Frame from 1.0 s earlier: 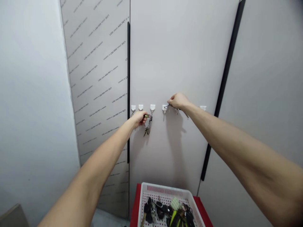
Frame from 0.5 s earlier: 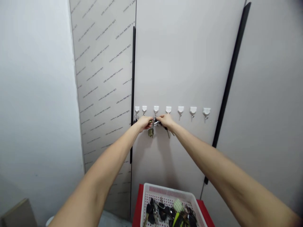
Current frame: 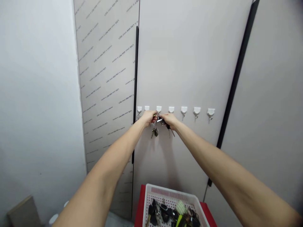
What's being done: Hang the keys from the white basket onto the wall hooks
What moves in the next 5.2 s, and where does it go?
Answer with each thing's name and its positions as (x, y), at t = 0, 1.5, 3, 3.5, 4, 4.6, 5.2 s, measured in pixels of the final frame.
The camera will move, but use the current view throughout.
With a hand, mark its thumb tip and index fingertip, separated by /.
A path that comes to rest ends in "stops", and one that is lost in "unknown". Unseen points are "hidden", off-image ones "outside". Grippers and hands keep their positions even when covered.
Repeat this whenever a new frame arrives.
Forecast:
ring of black and silver keys: (138, 119) (141, 111) (138, 108) (138, 108) (137, 112) (138, 110) (159, 185)
dark keys with metal clip: (166, 124) (171, 217) hidden hidden hidden hidden hidden
keys with round green ornament: (154, 129) hidden hidden hidden hidden hidden outside
left hand: (157, 112)/(158, 114) (142, 111)/(143, 113) (137, 110)/(137, 109) (138, 110)/(138, 111) (137, 110)/(137, 112) (137, 105)/(138, 108) (159, 180)/(159, 186)
right hand: (159, 116)/(159, 119) (175, 213)/(174, 221) (178, 202)/(179, 210) (180, 202)/(179, 210) (147, 123)/(143, 115) (139, 115)/(137, 113) (169, 161)/(165, 160)

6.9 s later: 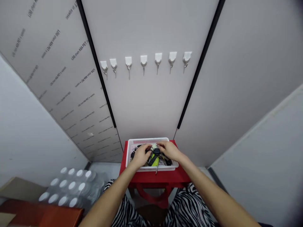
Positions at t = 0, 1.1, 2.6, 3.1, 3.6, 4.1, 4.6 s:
black lanyard keychain with neon green charms: (154, 157) (157, 144) (174, 119) (184, 97) (181, 97) stops
left hand: (151, 152)/(153, 146) (148, 150)/(151, 146) (175, 109)/(176, 106) (186, 84)/(187, 83) (179, 94)/(180, 91) (142, 147)/(145, 143) (141, 151)/(143, 152)
right hand: (159, 147)/(155, 145) (164, 134)/(161, 134) (181, 89)/(175, 91) (188, 60)/(186, 67) (183, 71)/(183, 78) (154, 145)/(151, 142) (153, 152)/(149, 151)

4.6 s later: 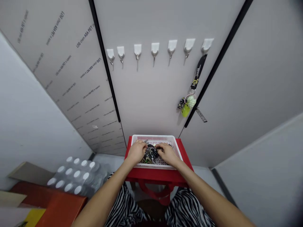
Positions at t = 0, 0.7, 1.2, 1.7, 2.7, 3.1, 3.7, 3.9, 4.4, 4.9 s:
keys on silver carabiner clip: hidden (158, 147) (158, 145) (164, 138) (182, 75) (181, 78) stops
car key fob with leather strap: hidden hidden hidden hidden (170, 158) (170, 158) (164, 155) (164, 155) (165, 150) (164, 147)
left hand: (146, 148)/(148, 148) (147, 149)/(149, 146) (156, 146)/(158, 142) (161, 137)/(164, 136) (168, 106)/(168, 105) (153, 145)/(154, 142) (154, 153)/(156, 150) (154, 152)/(156, 150) (164, 151)/(166, 145) (159, 142)/(162, 139)
right hand: (159, 150)/(154, 148) (161, 144)/(159, 143) (161, 144)/(161, 142) (163, 141)/(160, 144) (187, 67)/(180, 74) (169, 136)/(165, 135) (164, 156)/(163, 152) (165, 156)/(163, 147) (167, 143)/(167, 141) (164, 146)/(161, 140)

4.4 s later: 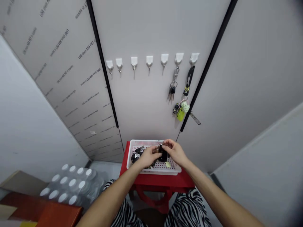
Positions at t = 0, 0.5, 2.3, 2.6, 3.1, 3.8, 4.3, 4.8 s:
car key fob with leather strap: (161, 153) (161, 150) (164, 90) (164, 90) (164, 91) (160, 91) stops
bunch of several black-headed keys: hidden hidden hidden hidden hidden hidden (147, 155) (146, 144)
left hand: (161, 155)/(162, 149) (155, 146)/(158, 143) (165, 94)/(168, 95) (165, 94)/(168, 95) (165, 96)/(167, 97) (149, 137)/(151, 135) (144, 151)/(145, 153) (147, 135)/(149, 135)

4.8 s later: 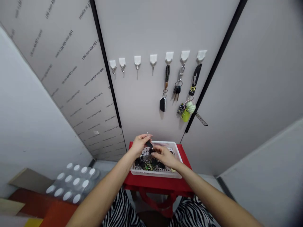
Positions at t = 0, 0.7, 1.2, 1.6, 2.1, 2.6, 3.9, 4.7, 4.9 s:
bunch of several black-headed keys: (149, 146) (152, 138) (156, 113) (153, 75) (152, 79) stops
black-headed keys on linked rings: hidden hidden hidden hidden hidden hidden (149, 154) (137, 87) (139, 79)
left hand: (151, 136)/(152, 137) (153, 136)/(151, 134) (153, 113)/(154, 111) (152, 74)/(153, 80) (144, 101)/(144, 102) (148, 163)/(149, 158) (149, 153)/(149, 149) unknown
right hand: (152, 154)/(149, 151) (156, 140)/(152, 140) (156, 106)/(156, 109) (156, 65)/(153, 66) (158, 82)/(155, 82) (155, 160)/(153, 158) (151, 154)/(150, 157) (137, 74)/(137, 78) (138, 64)/(138, 68)

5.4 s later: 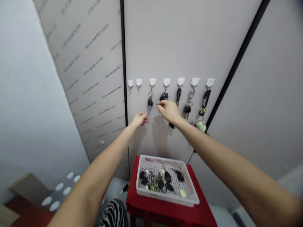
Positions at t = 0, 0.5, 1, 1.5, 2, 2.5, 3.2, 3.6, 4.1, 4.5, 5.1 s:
small bunch of black-headed keys: hidden (168, 180) (168, 181) (166, 170) (166, 171) (163, 154) (139, 104) (136, 93) (138, 99) stops
keys with round green ornament: (153, 186) (153, 186) (153, 186) (153, 186) (152, 172) (155, 178) (155, 178) (155, 178) (155, 178) hidden hidden
left hand: (148, 114)/(148, 117) (159, 179)/(161, 172) (158, 170)/(160, 172) (159, 170)/(158, 173) (156, 157)/(155, 159) (161, 160)/(160, 155) (137, 104)/(139, 106) (135, 91)/(136, 92) (140, 126)/(141, 127) (144, 163)/(147, 162) (145, 165)/(148, 164)
right hand: (158, 108)/(156, 108) (168, 178)/(165, 172) (169, 185)/(167, 185) (169, 163)/(169, 166) (168, 165)/(168, 169) (165, 148)/(165, 150) (143, 100)/(141, 100) (141, 87)/(137, 87) (145, 115)/(143, 113) (145, 179)/(145, 174) (156, 179)/(154, 178)

